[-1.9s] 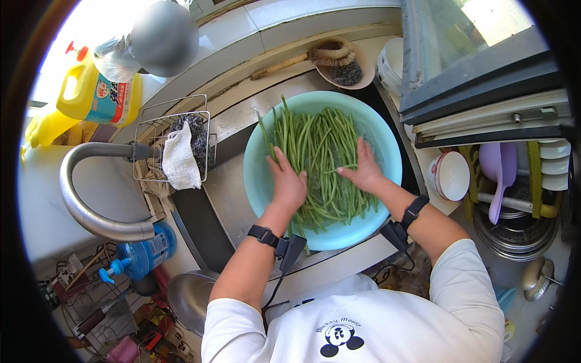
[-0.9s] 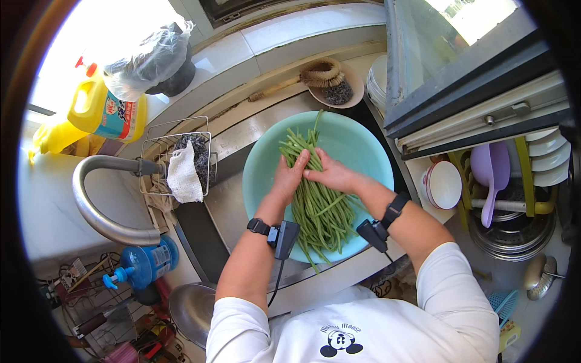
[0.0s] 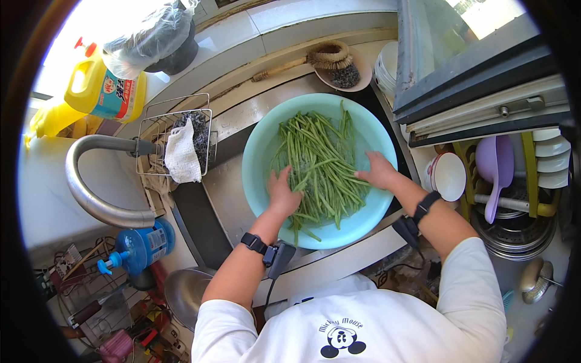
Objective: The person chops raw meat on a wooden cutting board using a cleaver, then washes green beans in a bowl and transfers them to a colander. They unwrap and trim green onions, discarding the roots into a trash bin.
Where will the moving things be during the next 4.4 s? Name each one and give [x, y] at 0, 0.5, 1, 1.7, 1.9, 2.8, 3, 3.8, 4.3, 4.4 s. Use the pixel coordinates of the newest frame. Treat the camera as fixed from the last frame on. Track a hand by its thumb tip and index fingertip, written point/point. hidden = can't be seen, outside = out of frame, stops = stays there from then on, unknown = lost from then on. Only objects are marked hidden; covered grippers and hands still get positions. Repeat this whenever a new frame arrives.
bunch of long green beans: [320, 169] [321, 179] [314, 175] [307, 169] [315, 169] [317, 169] [312, 184] [315, 165] [324, 167] [321, 171]
left hand: [300, 194]/[287, 165] [318, 168]/[317, 167] [324, 210]/[303, 165] [325, 181]/[299, 167] [326, 185]/[299, 164] [298, 173]/[279, 142] [304, 175]/[284, 143] [329, 179]/[313, 158] [338, 209]/[322, 170] [321, 207]/[318, 172]
right hand: [357, 177]/[369, 151] [324, 184]/[320, 161] [311, 175]/[311, 131] [311, 185]/[313, 162] [327, 185]/[322, 164] [333, 148]/[334, 122] [310, 168]/[305, 144] [323, 194]/[326, 153] [326, 213]/[324, 170] [324, 216]/[322, 171]

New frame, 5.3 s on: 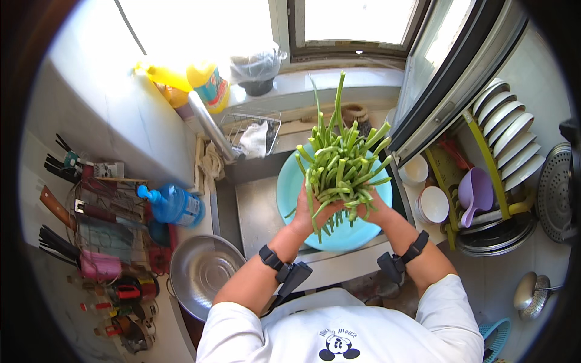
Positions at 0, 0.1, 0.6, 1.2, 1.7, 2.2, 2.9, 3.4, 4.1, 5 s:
bunch of long green beans: [341, 168] [337, 169] [336, 165] [328, 168] [282, 199] [223, 272] [219, 273] [227, 261] stops
stainless steel colander: [207, 275] [207, 275] [207, 275] [207, 275] [207, 275] [207, 275] [207, 275] [207, 278] [211, 278] [220, 287]
left hand: [337, 190]/[338, 169] [349, 201]/[334, 171] [349, 199]/[331, 174] [347, 203]/[323, 177] [308, 219]/[286, 208] [220, 269]/[222, 261] [214, 285]/[227, 279] [205, 295]/[207, 284] [202, 284]/[192, 267] [207, 317]/[206, 311]
right hand: [338, 203]/[340, 172] [342, 200]/[342, 172] [341, 199]/[338, 174] [338, 206]/[332, 180] [310, 229]/[285, 203] [233, 270]/[213, 258] [213, 259]/[194, 250] [343, 208]/[345, 206] [336, 234]/[334, 232] [259, 232]/[254, 227]

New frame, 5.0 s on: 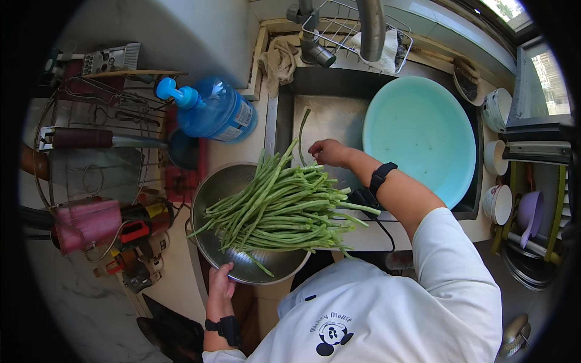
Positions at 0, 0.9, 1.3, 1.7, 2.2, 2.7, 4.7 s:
bunch of long green beans: [280, 207] [280, 207] [280, 207] [280, 207] [278, 170] [296, 164] [262, 235]
stainless steel colander: [251, 224] [259, 202] [250, 207] [247, 211] [257, 211] [290, 214] [276, 246]
single green bean: [301, 136] [341, 130] [362, 127] [282, 181] [286, 235] stops
left hand: [230, 262]/[229, 253] [251, 254]/[250, 244] [248, 244]/[251, 236] [249, 242]/[244, 227] [276, 246]/[273, 231] [294, 281]/[292, 259] [418, 230]/[421, 197]
right hand: [315, 161]/[308, 153] [326, 164]/[318, 159] [380, 134]/[379, 130] [338, 224]/[325, 230] [320, 227]/[330, 210] [362, 198]/[354, 173] [434, 210]/[436, 199]

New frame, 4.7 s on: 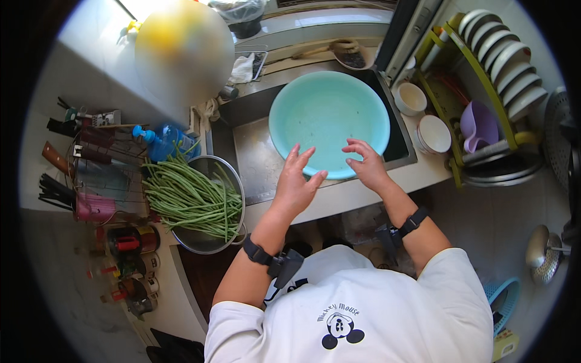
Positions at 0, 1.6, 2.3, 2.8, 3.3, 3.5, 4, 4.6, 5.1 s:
bunch of green onions: hidden hidden [433, 349] [433, 349] [433, 349] [433, 349] [435, 348] outside outside
red plastic tie strip: hidden hidden hidden hidden hidden hidden [438, 361] outside outside
left hand: [320, 174]/[309, 148] outside outside outside outside outside outside outside outside
right hand: [346, 161]/[343, 152] outside outside outside outside outside [432, 362]/[432, 360] outside outside

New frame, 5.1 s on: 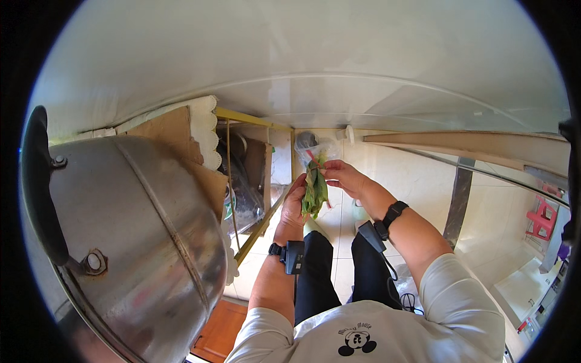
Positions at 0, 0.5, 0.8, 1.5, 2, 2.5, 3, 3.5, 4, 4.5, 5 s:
bunch of green onions: [314, 186] [315, 175] [309, 166] [273, 128] [273, 128] [273, 128] [276, 121] [270, 123] [276, 135] [319, 127] [331, 125]
red plastic tie strip: [313, 158] [318, 162] [312, 159] [262, 169] [270, 141] [282, 152] stops
left hand: [304, 184]/[313, 172] [292, 172]/[309, 165] [304, 176]/[301, 161] [279, 178]/[284, 163] [291, 213]/[301, 206] [290, 203]/[294, 196] [284, 180]/[283, 168] [273, 170]/[271, 155] [278, 180]/[274, 161] [275, 175]/[267, 157] [295, 181]/[290, 170]
right hand: [321, 169]/[320, 168] [321, 156]/[316, 156] [315, 153]/[309, 150] [270, 187]/[271, 181] [251, 168]/[248, 160] [283, 145]/[292, 123] [306, 124]/[309, 122] [282, 146]/[290, 130] [284, 148]/[288, 136] [307, 151]/[308, 140] [310, 153]/[311, 148]

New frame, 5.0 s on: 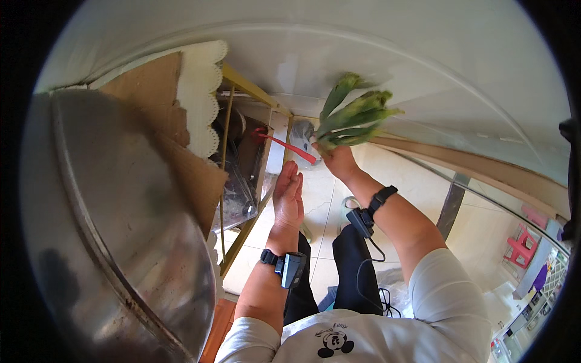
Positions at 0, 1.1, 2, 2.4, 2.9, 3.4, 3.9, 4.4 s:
bunch of green onions: [350, 118] [307, 169] [315, 190] [335, 190] [348, 219] [366, 233] [377, 243] [462, 303]
left hand: [294, 175]/[290, 161] [319, 178]/[314, 172] [320, 182]/[312, 170] [331, 187]/[327, 182] [349, 201]/[345, 194] [360, 212]/[361, 208] [367, 222]/[369, 217] [427, 306]/[436, 281]
right hand: [316, 145]/[317, 139] [327, 168]/[320, 160] [319, 161]/[316, 149] [330, 159]/[326, 153] [350, 195]/[350, 179] [365, 187]/[358, 188] [364, 207]/[364, 192] [431, 248]/[419, 228]

